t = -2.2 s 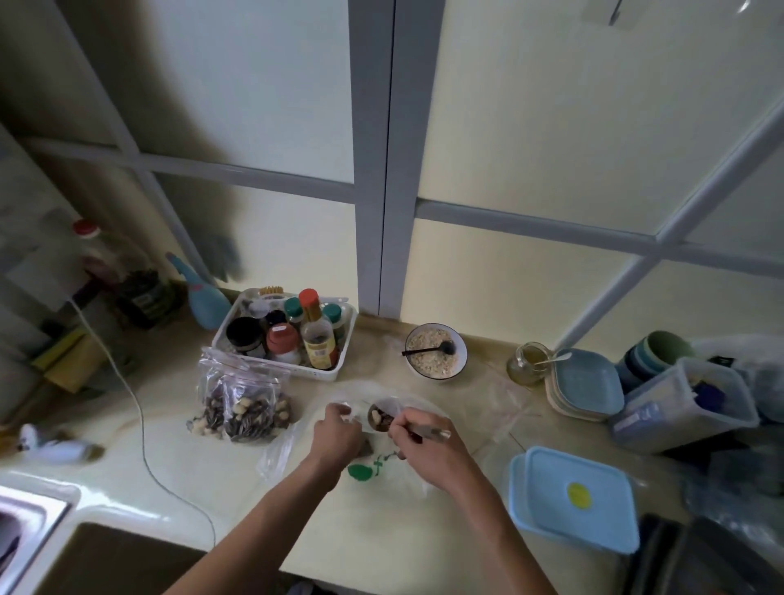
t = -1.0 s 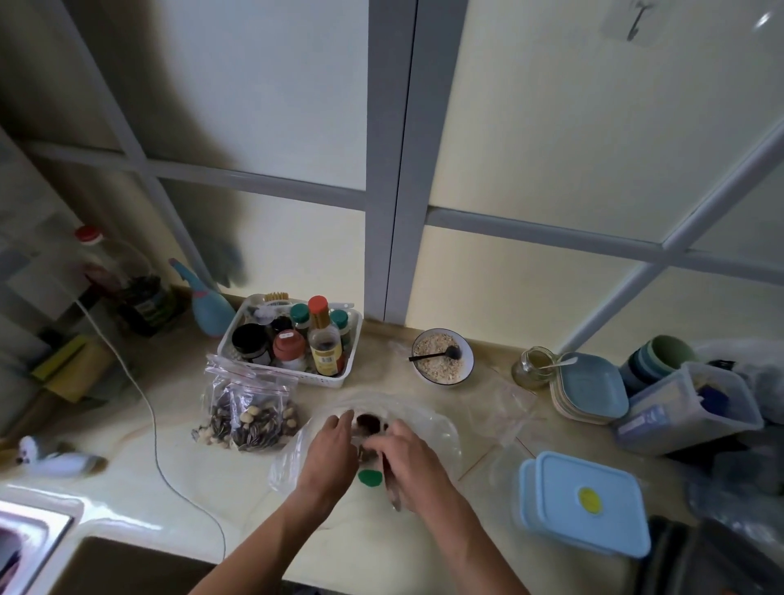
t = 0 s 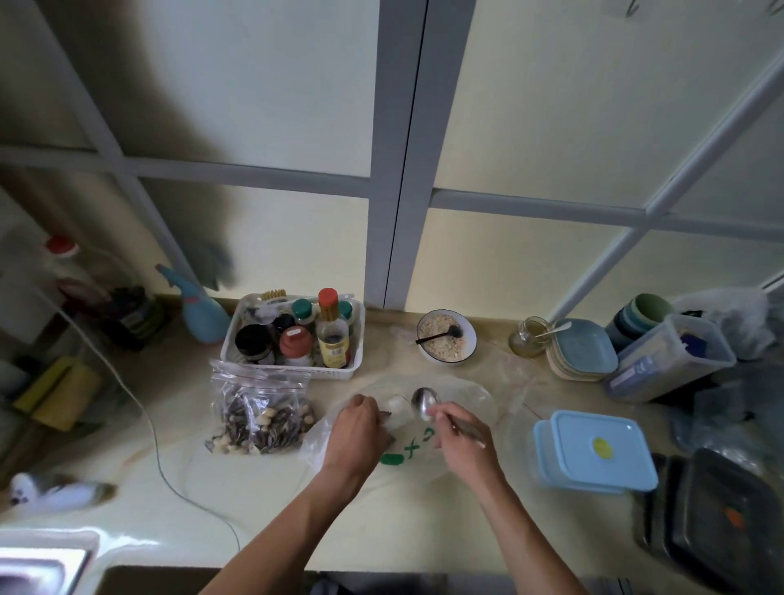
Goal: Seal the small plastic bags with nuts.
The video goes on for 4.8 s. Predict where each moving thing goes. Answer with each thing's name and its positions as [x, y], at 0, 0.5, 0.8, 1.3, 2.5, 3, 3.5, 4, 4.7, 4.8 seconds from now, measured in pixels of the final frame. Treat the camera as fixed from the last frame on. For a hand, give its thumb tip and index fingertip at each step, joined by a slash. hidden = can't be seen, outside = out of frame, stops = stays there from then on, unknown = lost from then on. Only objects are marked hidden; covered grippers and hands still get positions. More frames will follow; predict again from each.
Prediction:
small clear zip bag of nuts: [383, 432] [395, 440] [406, 447] [423, 387] [411, 379] [418, 409] [438, 408] [425, 399] [402, 444] [402, 443]
metal spoon: [446, 416] [449, 425] [475, 413] [483, 403] hidden hidden hidden hidden hidden hidden
large translucent plastic bag with green print: [402, 429] [398, 432] [431, 418] [454, 412] stops
left hand: [376, 427]/[375, 422] [381, 426]/[380, 430] [398, 429]/[399, 430] [423, 371]/[422, 377] [386, 356]/[405, 381] [391, 376]/[403, 400] [427, 373]/[430, 405] [402, 359]/[423, 382] [369, 396]/[395, 417] [368, 395]/[396, 415]
right hand: [443, 414]/[429, 417] [444, 421]/[430, 422] [472, 413]/[459, 411] [520, 410]/[525, 383] [449, 357]/[433, 370] [457, 380]/[437, 385] [476, 374]/[463, 385] [464, 368]/[453, 381] [434, 380]/[424, 408] [435, 381]/[424, 410]

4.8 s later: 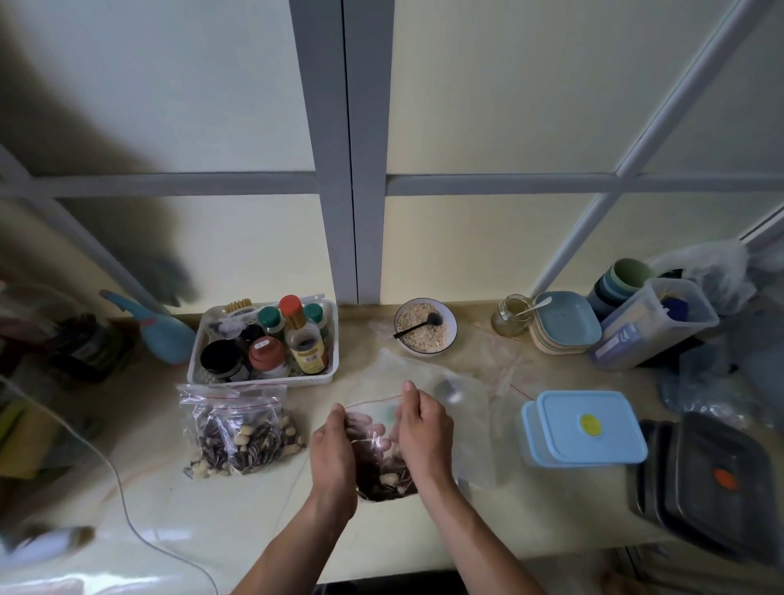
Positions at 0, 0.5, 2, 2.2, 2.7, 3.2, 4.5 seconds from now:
small clear zip bag of nuts: [382, 454] [384, 450] [398, 468] [396, 468] [395, 468] [401, 457] [399, 454]
left hand: [341, 408]/[373, 425] [348, 403]/[379, 424] [402, 427]/[403, 436] [398, 426]/[397, 440] [399, 423]/[396, 442] [396, 425]/[400, 437] [397, 424]/[398, 436]
right hand: [411, 383]/[401, 417] [416, 385]/[402, 410] [419, 416]/[419, 431] [407, 418]/[409, 428] [407, 419]/[407, 430] [409, 417]/[414, 429] [405, 414]/[404, 424]

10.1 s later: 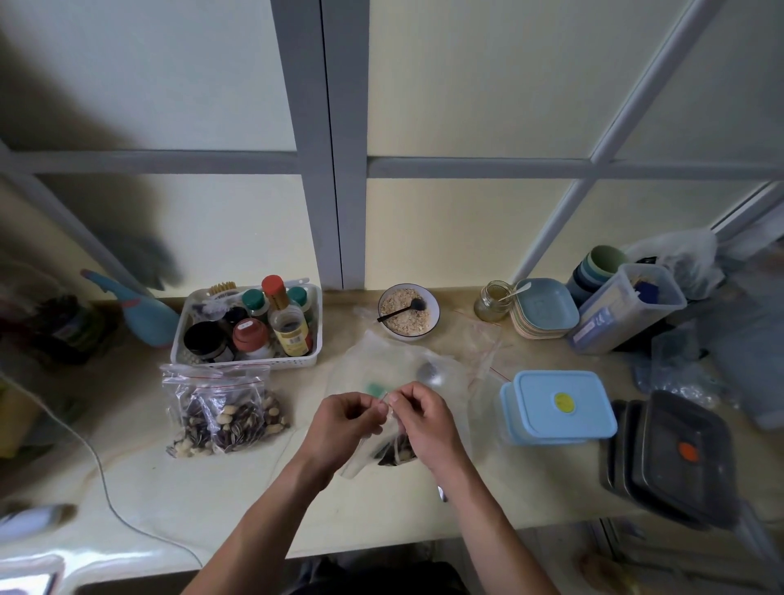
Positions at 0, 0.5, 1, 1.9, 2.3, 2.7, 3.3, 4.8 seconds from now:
small clear zip bag of nuts: [383, 439] [382, 431] [366, 410] [322, 405] [311, 404] [312, 399] [322, 403] [317, 398]
left hand: [385, 406]/[386, 417] [379, 401]/[381, 409] [369, 384]/[368, 387] [322, 379]/[324, 388] [309, 377]/[310, 388] [308, 368]/[308, 385] [312, 375]/[313, 385] [307, 373]/[306, 386]
right hand: [392, 394]/[392, 410] [390, 388]/[393, 404] [379, 370]/[379, 382] [336, 367]/[339, 384] [316, 367]/[325, 385] [315, 362]/[315, 377] [319, 369]/[327, 384] [318, 369]/[321, 381]

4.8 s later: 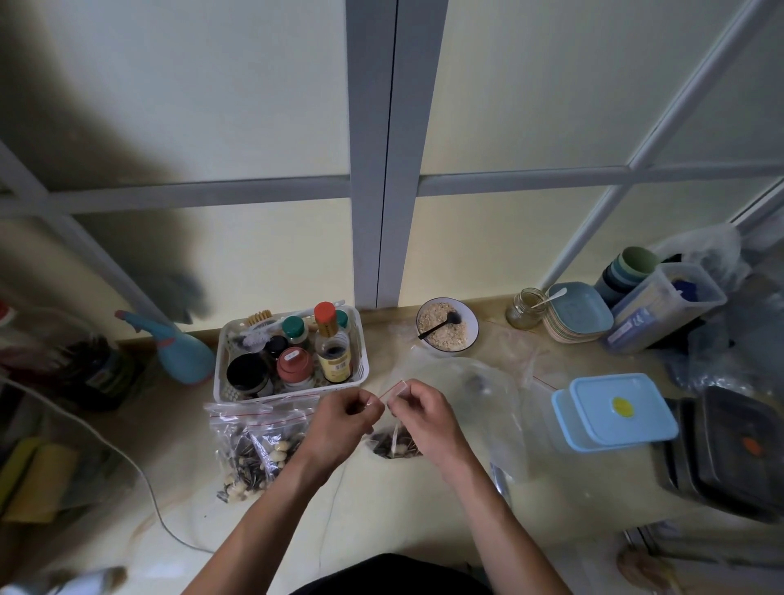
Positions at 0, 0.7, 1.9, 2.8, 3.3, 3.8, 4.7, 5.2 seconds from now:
left hand: [378, 403]/[378, 416] [384, 401]/[382, 416] [378, 393]/[362, 371] [376, 393]/[362, 370] [379, 406]/[370, 393] [377, 399]/[379, 410] stops
right hand: [389, 398]/[394, 410] [389, 398]/[387, 406] [396, 395]/[398, 403] [403, 393]/[413, 404] [390, 407]/[395, 410] [397, 405]/[401, 411] [389, 401]/[393, 409] [386, 403]/[392, 412]

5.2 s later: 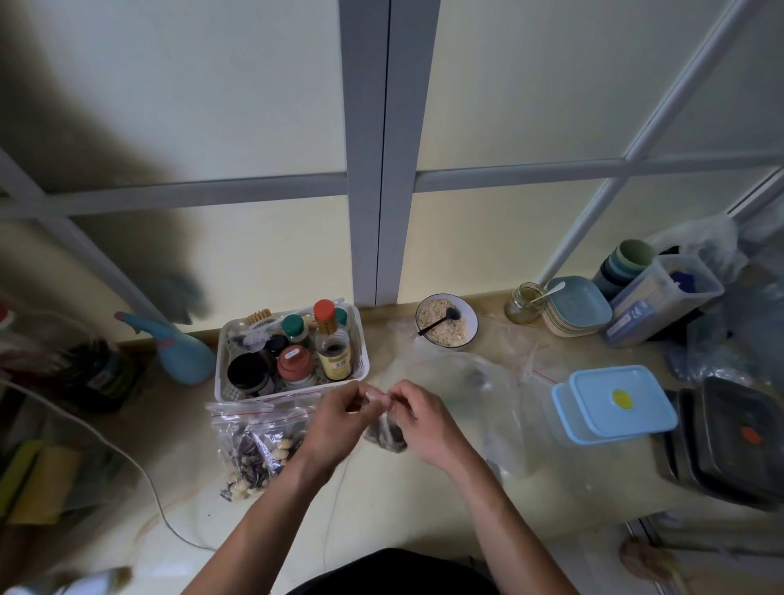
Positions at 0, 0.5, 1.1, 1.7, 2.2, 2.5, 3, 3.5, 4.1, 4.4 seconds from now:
small clear zip bag of nuts: [385, 423] [377, 426] [369, 423] [373, 431] [373, 432] [374, 420] [373, 425] [376, 429] [367, 419] [362, 422]
left hand: [383, 397]/[384, 404] [371, 397]/[371, 404] [368, 393]/[367, 397] [383, 401]/[385, 401] [376, 395]/[375, 398] [376, 395]/[376, 402] [384, 396]/[374, 410] [388, 401]/[377, 415] [343, 410]/[337, 423] [334, 408]/[330, 419]
right hand: [387, 399]/[393, 408] [393, 404]/[397, 409] [390, 398]/[391, 398] [392, 401]/[393, 406] [384, 395]/[387, 399] [393, 394]/[391, 395] [394, 399]/[382, 396] [391, 402]/[385, 401] stops

